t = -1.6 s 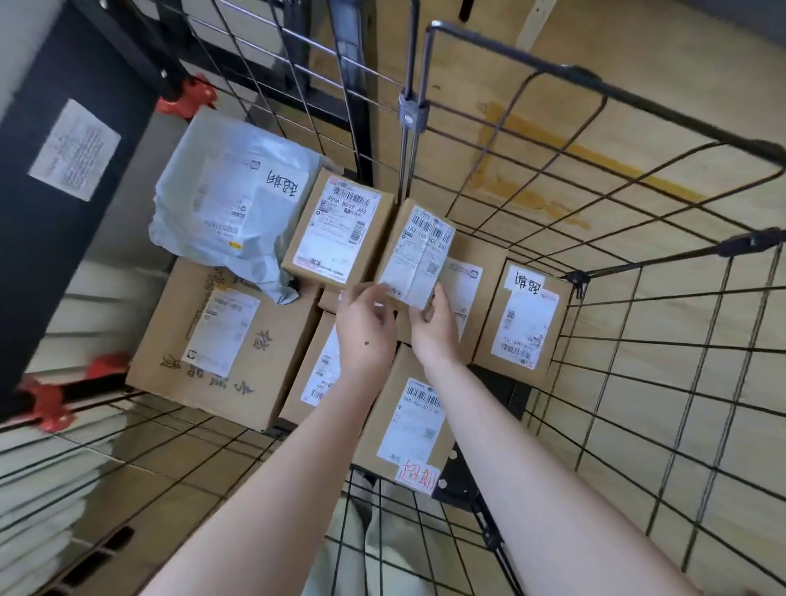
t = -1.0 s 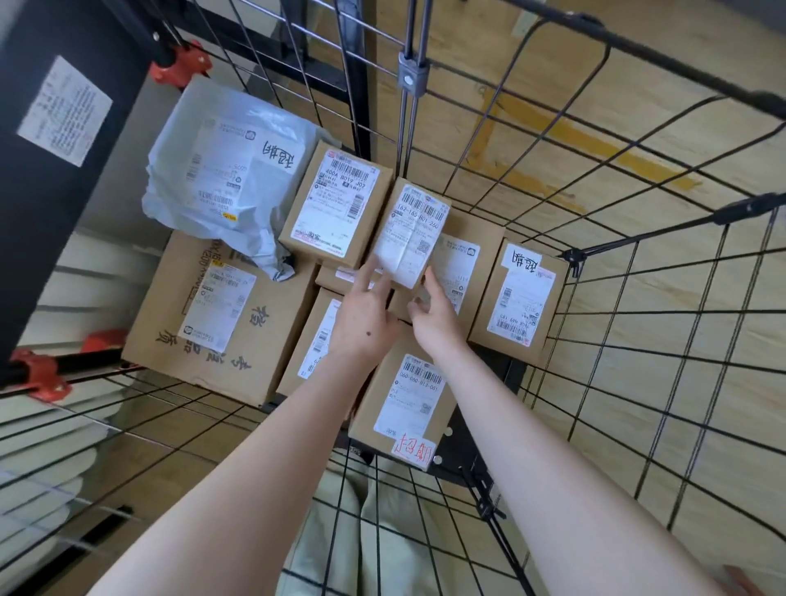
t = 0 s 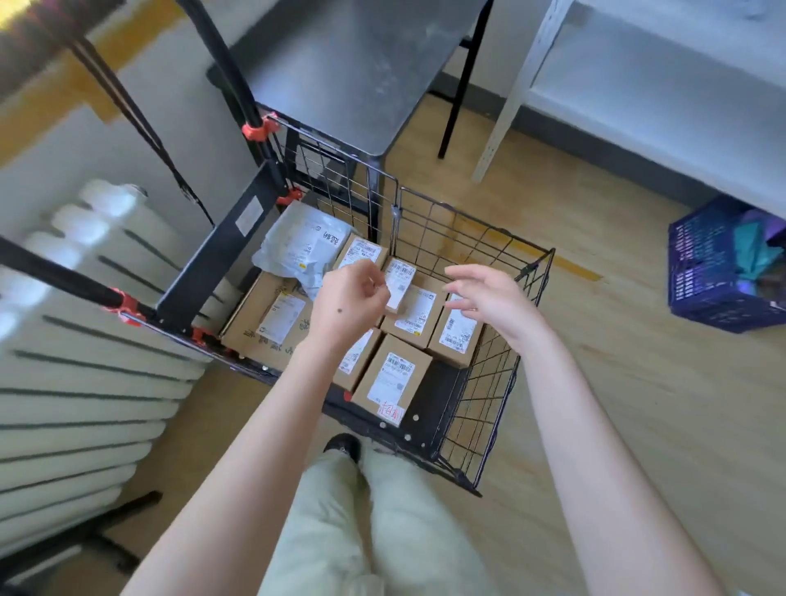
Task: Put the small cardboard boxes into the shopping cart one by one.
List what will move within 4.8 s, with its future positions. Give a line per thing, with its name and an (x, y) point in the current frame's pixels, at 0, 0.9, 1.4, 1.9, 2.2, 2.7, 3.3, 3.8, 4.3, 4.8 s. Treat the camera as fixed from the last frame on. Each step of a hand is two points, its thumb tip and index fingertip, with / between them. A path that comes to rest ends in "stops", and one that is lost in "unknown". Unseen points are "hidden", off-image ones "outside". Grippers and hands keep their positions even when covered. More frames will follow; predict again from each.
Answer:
left hand: (377, 288)/(383, 288) outside unknown
right hand: (457, 287)/(444, 272) outside unknown

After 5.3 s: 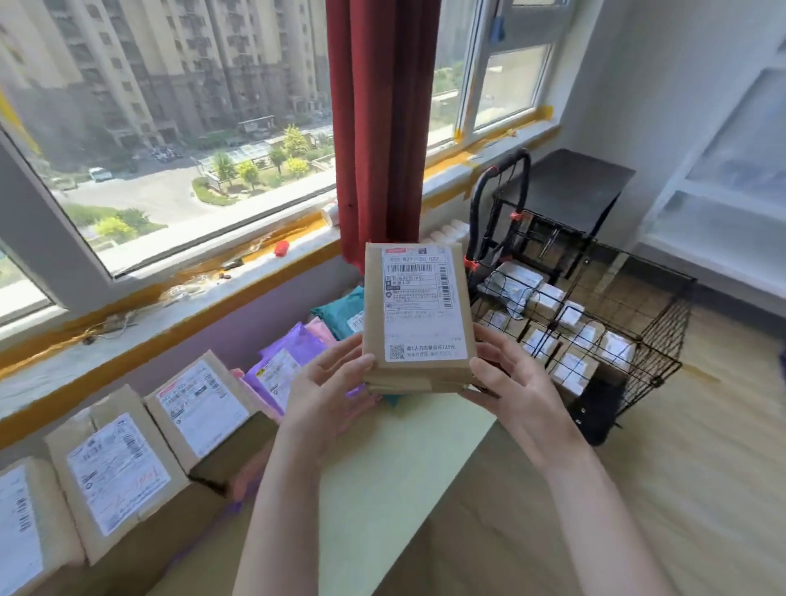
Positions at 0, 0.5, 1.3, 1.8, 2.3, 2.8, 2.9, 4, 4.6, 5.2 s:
small narrow cardboard box with white label: (570, 315) (570, 315) (570, 315) (570, 315) (570, 315) (570, 315) (570, 315) (570, 315) (570, 309) (577, 286)
cardboard box with red-logo label and QR code: (419, 315) (609, 325) (753, 320) (710, 258) (649, 268) (630, 283) (626, 288) (599, 316) (613, 322) (583, 315)
left hand: (383, 371)/(375, 339) (585, 355)/(562, 337) (728, 319)/(710, 321) (691, 252)/(668, 255) (636, 257)/(632, 262) (619, 276)/(613, 276) (614, 282)/(611, 280) (594, 306)/(586, 308) (574, 323)/(574, 322) (577, 301)/(574, 287)
right hand: (472, 367)/(463, 327) (688, 379)/(657, 345) outside (742, 283)/(741, 266) (665, 291)/(672, 272) (638, 297)/(646, 286) (635, 300)/(642, 292) (598, 324)/(606, 325) (611, 328)/(626, 328) (583, 318)/(594, 318)

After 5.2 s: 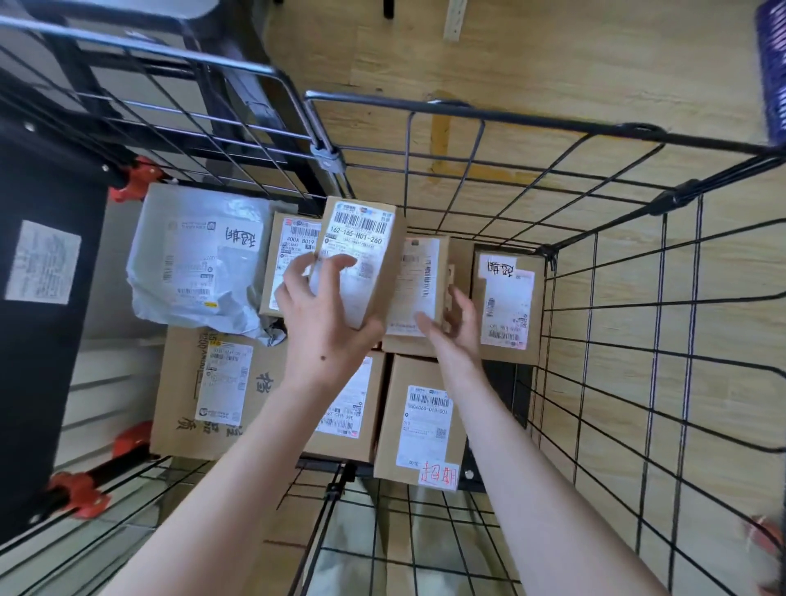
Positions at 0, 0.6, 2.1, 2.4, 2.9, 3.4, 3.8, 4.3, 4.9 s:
small narrow cardboard box with white label: (356, 258) (392, 269) (517, 299) (517, 298) (526, 289) (526, 280) (526, 280) (526, 280) hidden
cardboard box with red-logo label and QR code: (415, 288) hidden (390, 275) (392, 275) (391, 274) (381, 289) (381, 289) (381, 289) hidden
left hand: (373, 316)/(349, 263) (415, 322)/(389, 290) (375, 317)/(353, 268) (371, 323)/(406, 266) (415, 328)/(419, 282) (427, 362)/(437, 370) unknown
right hand: (413, 318)/(444, 287) (432, 300)/(421, 292) (532, 338)/(553, 317) (485, 354)/(489, 311) (492, 344)/(513, 299) (494, 398)/(457, 373) unknown

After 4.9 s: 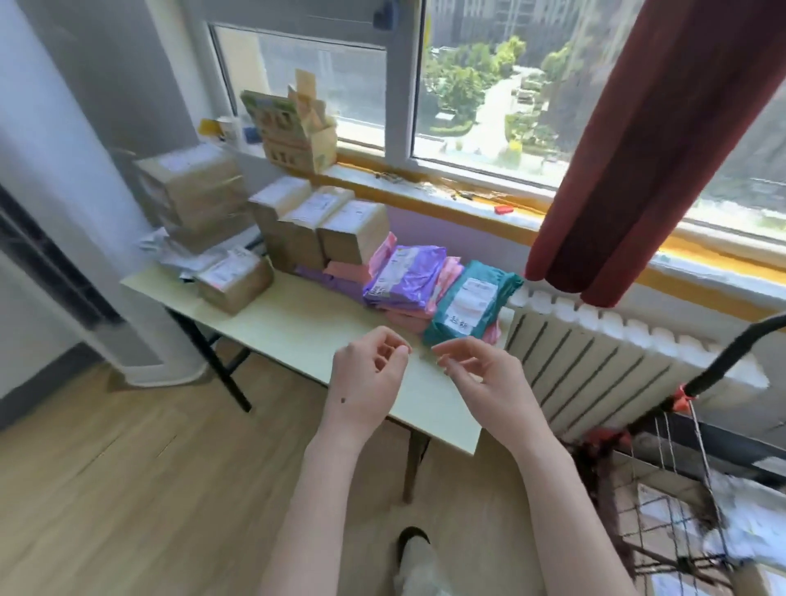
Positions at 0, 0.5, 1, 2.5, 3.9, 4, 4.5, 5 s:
long cardboard box with red handwriting on label: (313, 221) (313, 221) (313, 221) (322, 212) (305, 141) (306, 140) (333, 132) (375, 136)
short cardboard box with white label: (354, 230) (354, 230) (354, 230) (373, 231) (354, 228) (354, 228) (359, 240) (359, 240)
left hand: (403, 346)/(410, 355) (340, 261)/(345, 268) (313, 238)/(312, 237) (329, 233)/(286, 221) (307, 178)/(266, 157) (308, 180)/(266, 157) (330, 178)/(285, 152) (337, 174)/(321, 148)
right hand: (445, 360)/(432, 353) (372, 269)/(359, 267) (345, 238)/(329, 228) (353, 237)/(345, 231) (338, 231)/(333, 222) (337, 227)/(333, 217) (315, 151)/(356, 153) (349, 165)/(401, 165)

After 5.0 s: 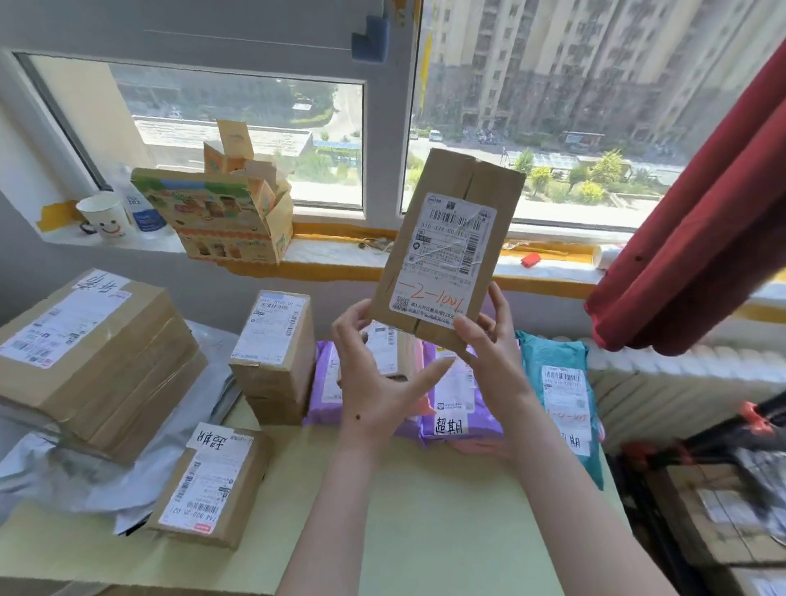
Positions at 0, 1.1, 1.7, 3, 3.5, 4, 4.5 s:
long cardboard box with red handwriting on label: (447, 249) outside outside outside outside outside outside
left hand: (449, 356)/(383, 301) outside outside outside outside outside outside
right hand: (446, 323)/(482, 279) outside outside outside outside outside outside

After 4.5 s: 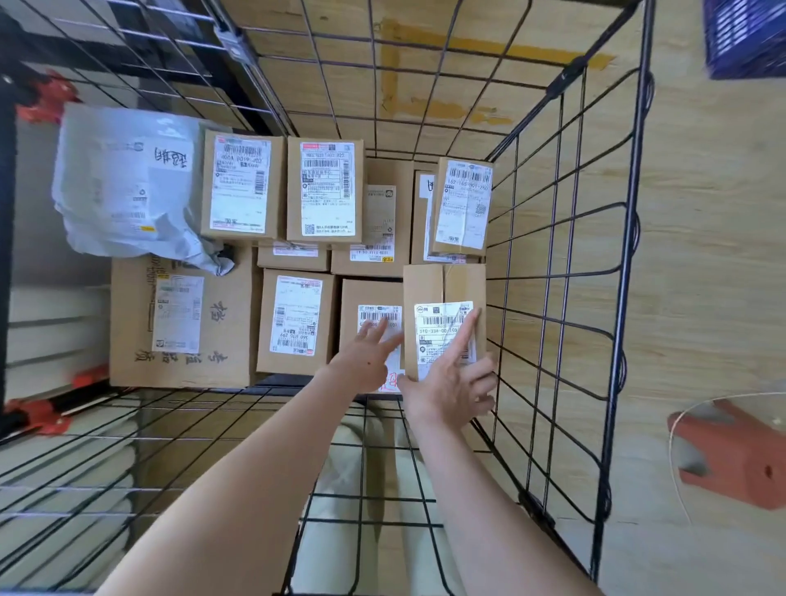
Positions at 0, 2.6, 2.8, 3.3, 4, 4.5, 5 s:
left hand: (376, 364)/(401, 326) (389, 349)/(394, 350) (379, 344)/(385, 342) (329, 403)/(349, 404) unknown
right hand: (399, 376)/(483, 314) (437, 372)/(436, 370) (436, 357)/(426, 353) (380, 400)/(340, 384) unknown

